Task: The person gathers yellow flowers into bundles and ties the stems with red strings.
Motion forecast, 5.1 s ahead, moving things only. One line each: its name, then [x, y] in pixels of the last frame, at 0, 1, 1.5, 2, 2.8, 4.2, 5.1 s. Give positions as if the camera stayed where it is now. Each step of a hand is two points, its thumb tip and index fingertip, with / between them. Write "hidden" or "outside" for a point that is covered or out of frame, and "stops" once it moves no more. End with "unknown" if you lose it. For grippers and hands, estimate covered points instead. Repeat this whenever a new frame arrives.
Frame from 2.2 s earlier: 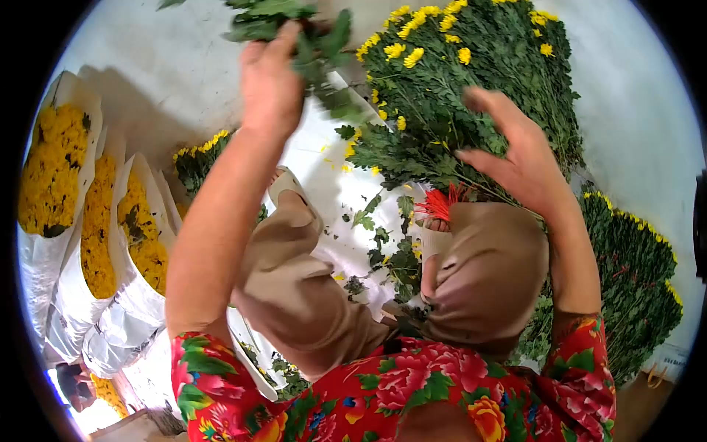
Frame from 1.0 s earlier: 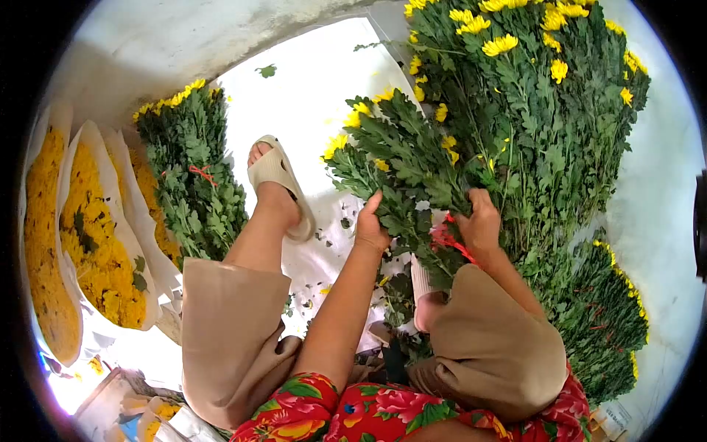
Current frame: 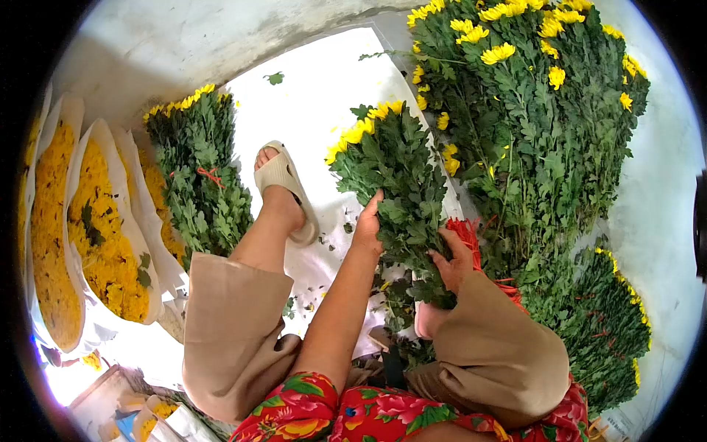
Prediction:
bunch of yellow chrysanthemums: [400, 193] [365, 225] [386, 207] [396, 198] [395, 194] [378, 207] [368, 212]
left hand: [383, 189]/[398, 189] [350, 212]/[362, 208] [372, 206]/[385, 204] [377, 203]/[385, 204] [383, 200]/[396, 195] [377, 207]/[394, 206] [352, 202]/[368, 196]
right hand: [433, 252]/[440, 230] [425, 233]/[433, 212] [453, 207]/[458, 191] [523, 166]/[533, 148] [470, 194]/[468, 169] [414, 245]/[410, 215] [470, 228]/[467, 207]

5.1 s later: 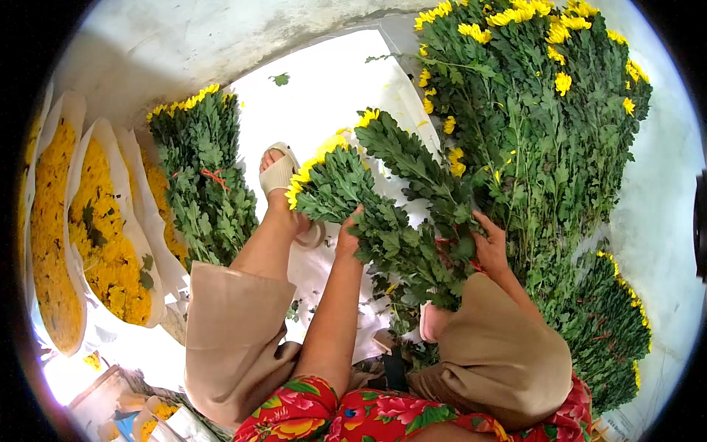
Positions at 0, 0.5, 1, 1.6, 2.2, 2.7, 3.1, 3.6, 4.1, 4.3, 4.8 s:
bunch of yellow chrysanthemums: [376, 215] [379, 204] [380, 213] [389, 200] [391, 214] [395, 208] [399, 210] [399, 197] [412, 211] [403, 215] [409, 211]
left hand: [359, 205]/[376, 200] [339, 195]/[368, 182] [369, 202]/[378, 195] [372, 200]/[384, 192] [377, 194]/[390, 190] [382, 196]/[398, 192] [390, 198]/[405, 190] [397, 204]/[406, 192] [399, 201]/[410, 195] [390, 198]/[404, 195] [400, 197]/[413, 194]
right hand: [476, 232]/[473, 211] [460, 263]/[459, 248] [442, 221]/[446, 194] [433, 254]/[415, 224] [572, 137]/[582, 121] [574, 129]/[576, 114] [463, 176]/[464, 167] [416, 181]/[413, 163] [435, 188]/[436, 173] [533, 146]/[568, 132] [540, 149]/[554, 144]

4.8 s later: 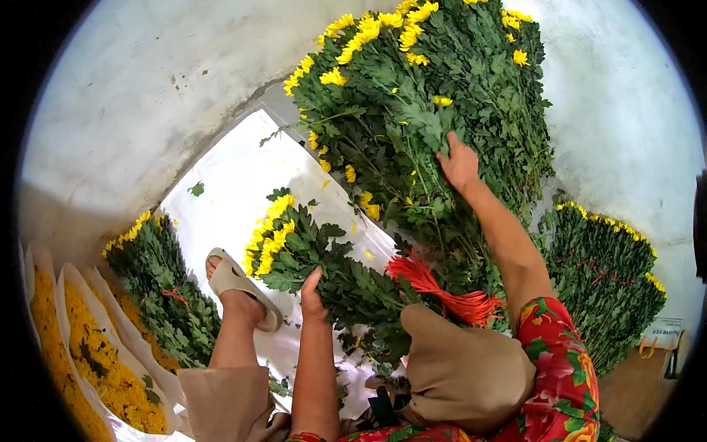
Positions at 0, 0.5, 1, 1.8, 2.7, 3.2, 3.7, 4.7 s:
bunch of yellow chrysanthemums: [331, 274] [323, 281] [321, 283] [314, 260] [317, 263] [318, 270] [329, 268] [319, 249]
left hand: [317, 266]/[330, 258] [305, 274]/[317, 266] [305, 276]/[316, 267] [309, 266]/[316, 259] [308, 277]/[317, 260] [314, 264]/[323, 256] [316, 267]/[323, 263] [348, 271]/[356, 251]
right hand: [439, 155]/[451, 143] [427, 246]/[432, 217] [392, 254]/[395, 222] [383, 290]/[360, 258] [375, 298]/[352, 263] [362, 301]/[344, 281] [444, 210]/[445, 187] [381, 271]/[359, 245]

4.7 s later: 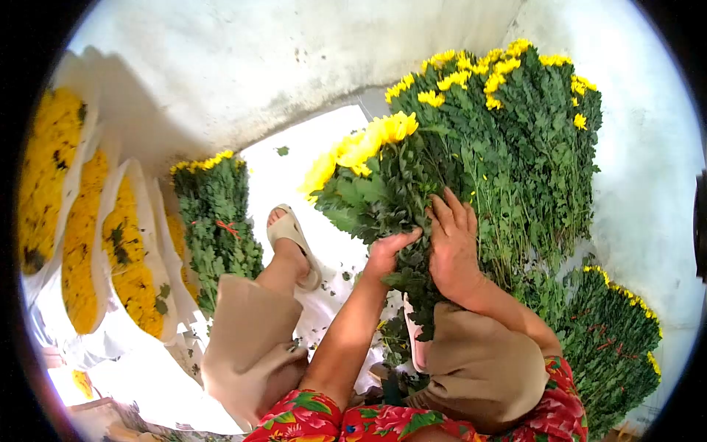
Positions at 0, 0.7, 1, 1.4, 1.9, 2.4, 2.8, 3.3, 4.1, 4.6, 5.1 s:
bunch of yellow chrysanthemums: [398, 210] hidden [312, 432] [337, 376] [406, 425] [399, 379] [413, 332] [432, 343] [453, 357] [428, 399] [452, 398]
red string: hidden hidden hidden hidden hidden hidden hidden hidden [579, 342] [427, 416] [357, 393]
right hand: [441, 236]/[432, 210] outside unknown

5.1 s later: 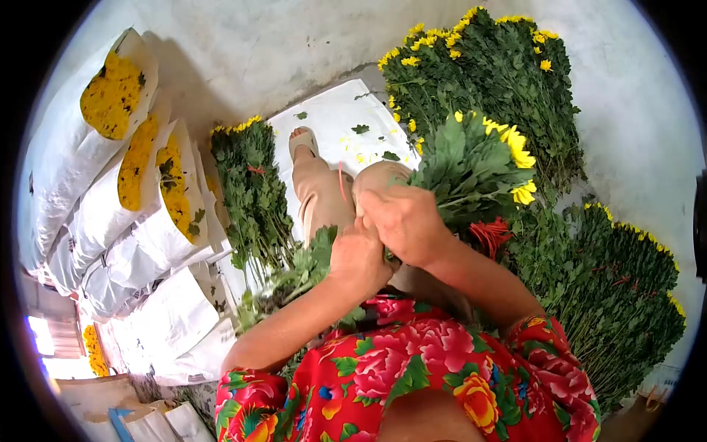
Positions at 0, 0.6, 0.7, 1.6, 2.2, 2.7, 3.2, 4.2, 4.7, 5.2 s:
bunch of yellow chrysanthemums: [425, 204] [435, 198] [439, 199] [423, 207] [423, 206] [410, 211] [382, 234] [363, 230] [372, 227] [374, 218]
red string: [342, 188] hidden hidden [363, 234] [378, 242] [370, 236] hidden hidden hidden hidden
left hand: [391, 257]/[372, 226] [359, 246]/[351, 243] [361, 232]/[351, 241] [373, 233]/[365, 232] [366, 232]/[365, 232] [353, 224]/[346, 222] [359, 217]/[363, 221] [371, 235]/[360, 235] stops
right hand: [373, 215]/[377, 209] [377, 214]/[378, 205] [383, 211]/[384, 204] [391, 226]/[390, 218] [385, 229]/[384, 219] [405, 252]/[401, 243] [388, 257]/[384, 250] [355, 231]/[350, 220] [383, 243]/[373, 235] [374, 218]/[378, 209]

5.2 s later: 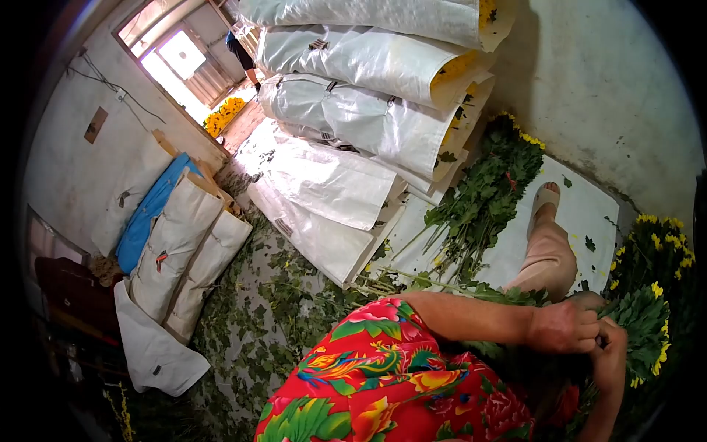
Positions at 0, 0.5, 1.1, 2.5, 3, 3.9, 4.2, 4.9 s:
bunch of yellow chrysanthemums: [585, 337] [598, 332] [589, 339] [556, 176] stops
red string: hidden hidden [551, 335] [518, 171] stops
clump of loose yellow flower stems: hidden hidden hidden [640, 304] [637, 305] [626, 298] [627, 297] [627, 278]
left hand: [578, 347]/[581, 340] [567, 333]/[582, 327] [521, 355]/[570, 309] [589, 245]/[592, 239] [587, 306]/[597, 298] [568, 307]/[575, 299] [568, 316]/[575, 308] [590, 275]/[584, 277]
right hand: [589, 339]/[594, 336] [591, 351]/[591, 349] [570, 379]/[581, 371] [609, 350]/[633, 354] [603, 348]/[628, 357] [611, 343]/[629, 345] [628, 309]/[647, 314] [619, 308]/[639, 300]

